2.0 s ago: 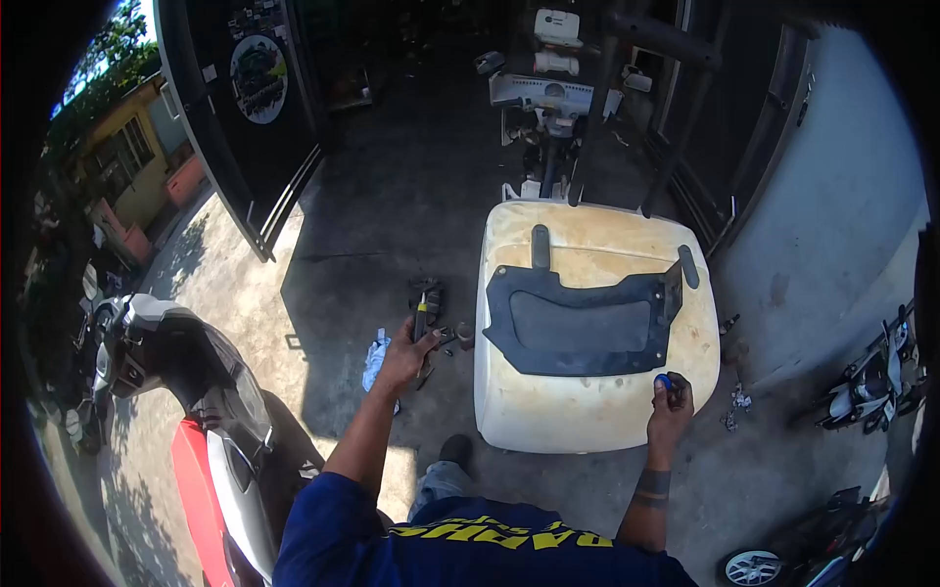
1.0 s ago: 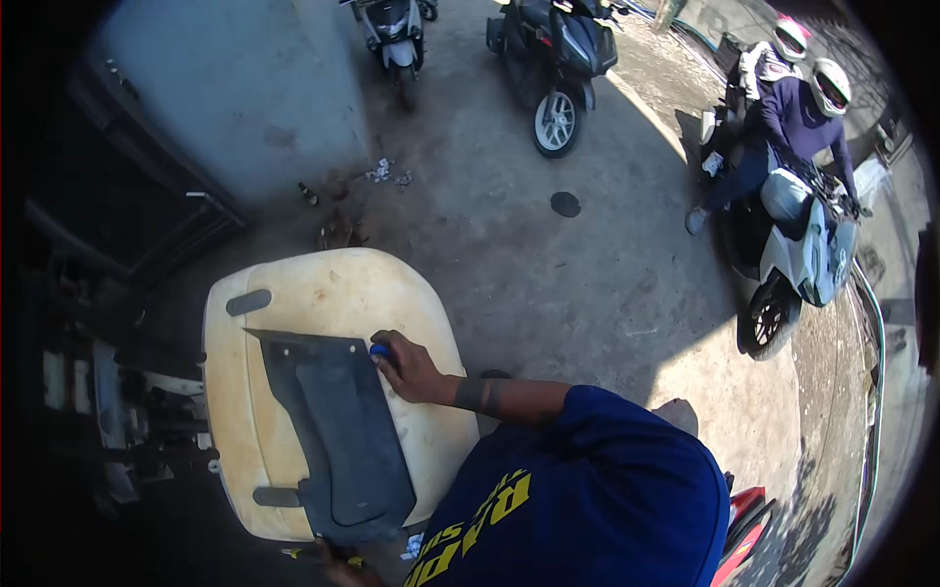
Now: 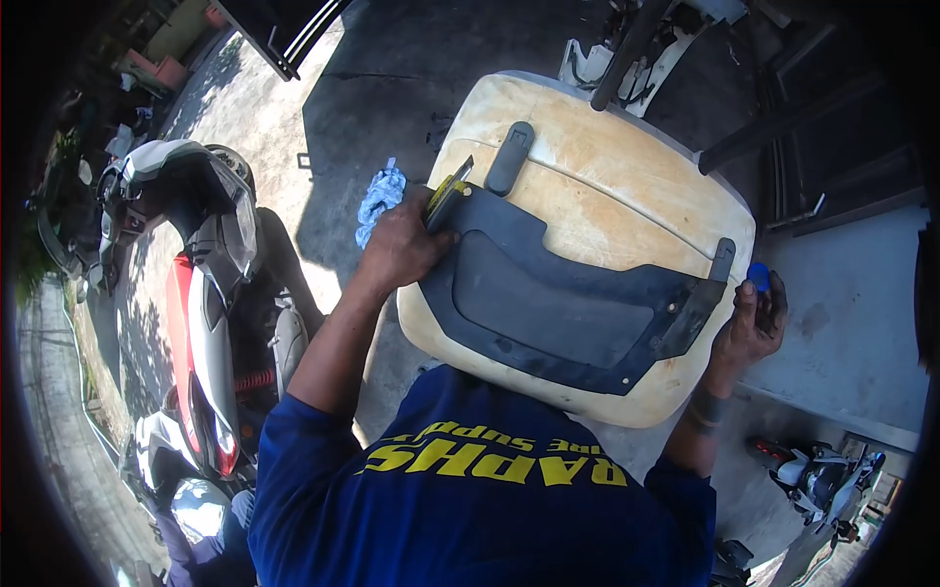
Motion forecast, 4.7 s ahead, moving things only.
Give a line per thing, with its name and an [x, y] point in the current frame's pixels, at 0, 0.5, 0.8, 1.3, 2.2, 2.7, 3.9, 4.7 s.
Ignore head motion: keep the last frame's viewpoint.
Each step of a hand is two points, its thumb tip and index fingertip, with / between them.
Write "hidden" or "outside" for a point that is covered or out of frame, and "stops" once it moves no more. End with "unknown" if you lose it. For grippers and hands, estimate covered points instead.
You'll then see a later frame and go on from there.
dark grey plastic panel: [555, 305] [522, 296] [538, 289] [570, 184] [661, 231] stops
yellow and black utility knife: [445, 198] [408, 203] [425, 169] [511, 22] [537, 67] [435, 158] [459, 173] [469, 186]
small blue round cap: [758, 276] [532, 148] [556, 148] [580, 273] [590, 237] [504, 173] [495, 178] [497, 179]
left hand: [450, 234]/[432, 197] [429, 238]/[414, 197] [459, 208]/[447, 184] [537, 60]/[526, 47] [559, 91]/[531, 77] [430, 172]/[430, 143] [452, 186]/[470, 166] [466, 194]/[491, 160]
right hand: [749, 288]/[768, 279] [527, 166]/[532, 135] [559, 191]/[550, 168] [591, 311]/[588, 298] [569, 260]/[592, 227] [492, 185]/[515, 159] [483, 198]/[502, 175] [490, 198]/[507, 174]

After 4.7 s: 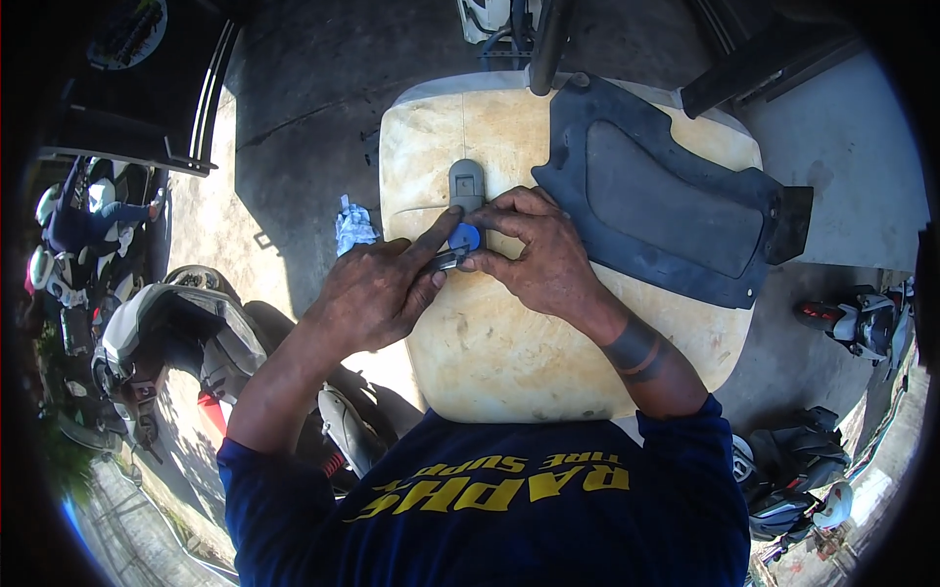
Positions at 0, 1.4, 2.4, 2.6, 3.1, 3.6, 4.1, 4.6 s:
yellow and black utility knife: [438, 263] [452, 267] [450, 269] [451, 268] [451, 267] [432, 264] [456, 273] hidden
small blue round cap: [464, 238] [467, 239] [466, 239] [465, 240] [465, 239] [426, 226] [472, 236] [495, 200]
left hand: [439, 275]/[446, 215] [458, 280]/[446, 214] [460, 283]/[440, 222] [461, 279]/[440, 222] [458, 284]/[431, 235] [456, 274]/[434, 212] [468, 291]/[441, 233] [481, 331]/[443, 283]
right hand: [468, 265]/[472, 223] [471, 266]/[473, 222] [474, 262]/[473, 222] [471, 263]/[473, 221] [473, 262]/[471, 221] [434, 251]/[439, 228] [494, 258]/[487, 224] [505, 226]/[502, 186]

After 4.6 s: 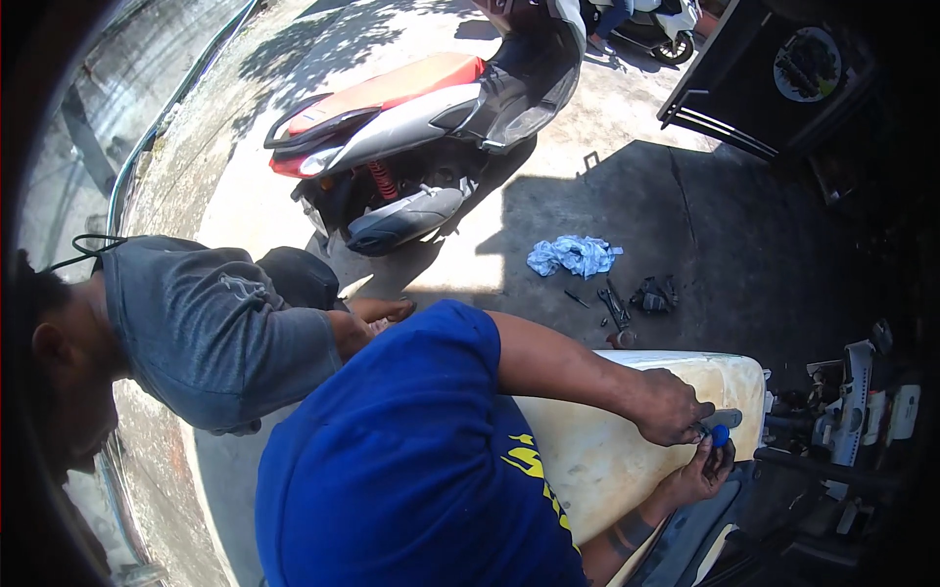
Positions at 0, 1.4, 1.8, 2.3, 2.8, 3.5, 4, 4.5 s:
small blue round cap: [720, 434] [601, 513] [596, 515] [594, 518] [595, 515] [590, 518] [585, 523] [580, 523]
left hand: [690, 438]/[700, 410] [698, 463]/[707, 468] [696, 456]/[710, 461] [698, 450]/[709, 457] [698, 450]/[709, 454] [696, 454]/[705, 460] [690, 463]/[698, 471] [692, 466]/[697, 472]
right hand: [706, 440]/[724, 437] [593, 520]/[618, 524] [586, 524]/[617, 526] [582, 534]/[614, 531] [583, 529]/[609, 532] [582, 532]/[606, 535] [581, 536]/[602, 539] [579, 534]/[596, 541]

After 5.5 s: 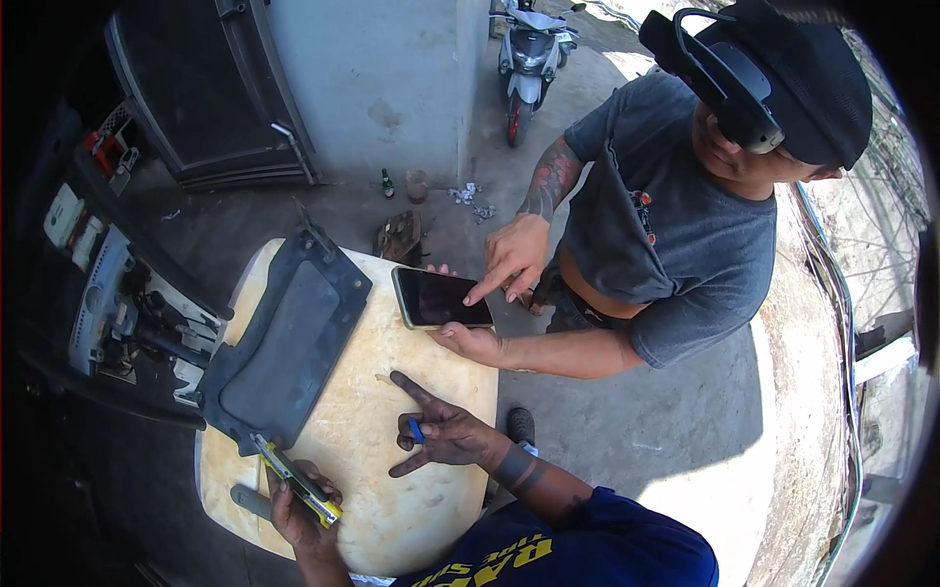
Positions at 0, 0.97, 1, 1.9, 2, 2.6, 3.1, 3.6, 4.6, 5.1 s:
yellow and black utility knife: [298, 481] [277, 466] [276, 466] [288, 455] [287, 457] [278, 460] [271, 459] [309, 459] [305, 469] [305, 469]
small blue round cap: [416, 431] [415, 422] [415, 421] [450, 413] [451, 411] [418, 407] [407, 419] [402, 429] [380, 583] [268, 566]
left hand: [282, 483]/[274, 443] [272, 473]/[250, 442] [270, 473]/[248, 442] [301, 463]/[269, 431] [301, 463]/[269, 431] [287, 464]/[262, 442] [300, 471]/[247, 439] [315, 484]/[294, 461] [404, 581]/[365, 578] [283, 571]/[258, 554]
right hand: [426, 430]/[392, 378] [427, 421]/[394, 374] [426, 420]/[394, 374] [453, 423]/[412, 370] [452, 423]/[412, 371] [426, 411]/[410, 365] [411, 427]/[412, 378] [399, 438]/[408, 394] [401, 563]/[376, 551] [390, 505]/[405, 480]

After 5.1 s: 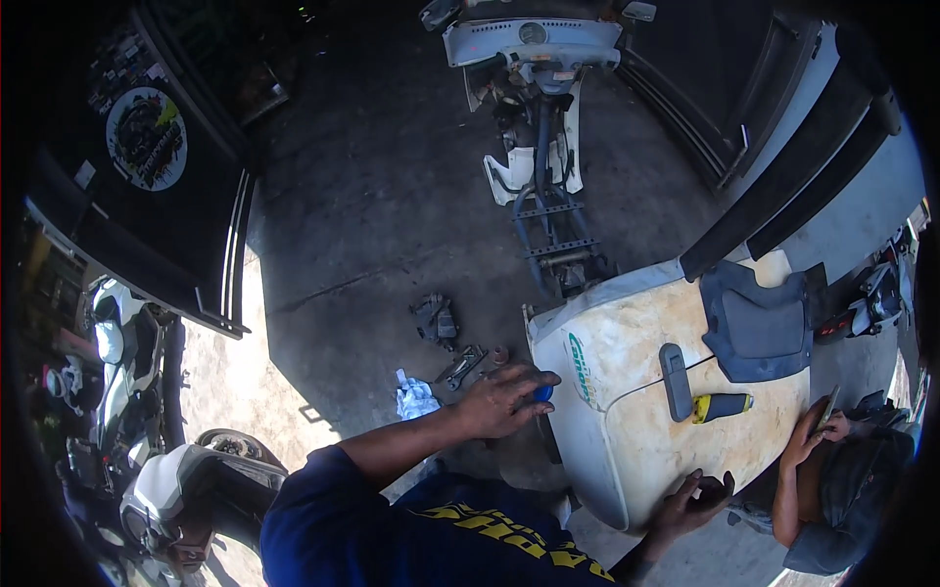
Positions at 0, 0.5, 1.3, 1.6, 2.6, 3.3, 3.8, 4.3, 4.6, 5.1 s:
small blue round cap: [542, 393] [620, 375] [614, 371] [618, 371] [621, 371] [621, 378] [616, 368] [622, 360] [623, 357] [642, 394]
left hand: [548, 411]/[556, 377] [620, 393]/[636, 367] [616, 378]/[627, 356] [620, 378]/[631, 357] [625, 376]/[637, 358] [623, 385]/[637, 367] [619, 379]/[628, 355] [627, 369]/[638, 346] [629, 364]/[640, 342] [640, 399]/[657, 380]
right hand: [702, 473]/[731, 472] [649, 530]/[663, 528] [660, 528]/[661, 525] [662, 528]/[663, 524] [649, 529]/[665, 524] [627, 532]/[667, 525] [621, 514]/[669, 521] [625, 511]/[673, 522] [624, 511]/[672, 520] [625, 523]/[679, 526]

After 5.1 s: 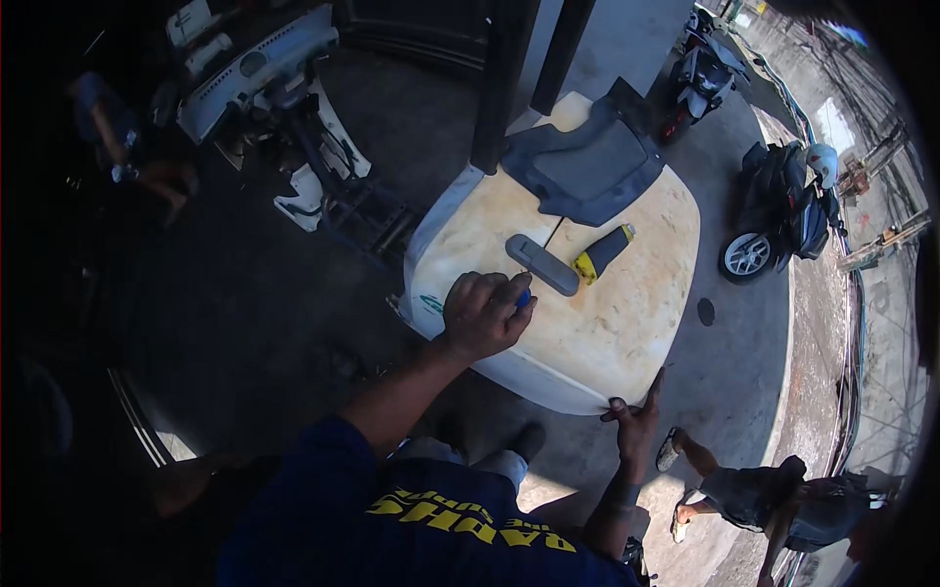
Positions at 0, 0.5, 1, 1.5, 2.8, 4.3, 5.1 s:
small blue round cap: [523, 298] [533, 292] [544, 286] [540, 285] [512, 294] [391, 353] [392, 345]
left hand: [526, 302]/[525, 276] [543, 294]/[541, 270] [548, 291]/[541, 267] [544, 292]/[540, 266] [519, 297]/[514, 272] [396, 358]/[387, 350] [396, 347]/[389, 340]
right hand: [612, 404]/[660, 368] [624, 398]/[657, 386] [600, 376]/[632, 353] [592, 375]/[615, 352] [608, 412]/[606, 402] [478, 385]/[481, 382] [496, 387]/[487, 378]

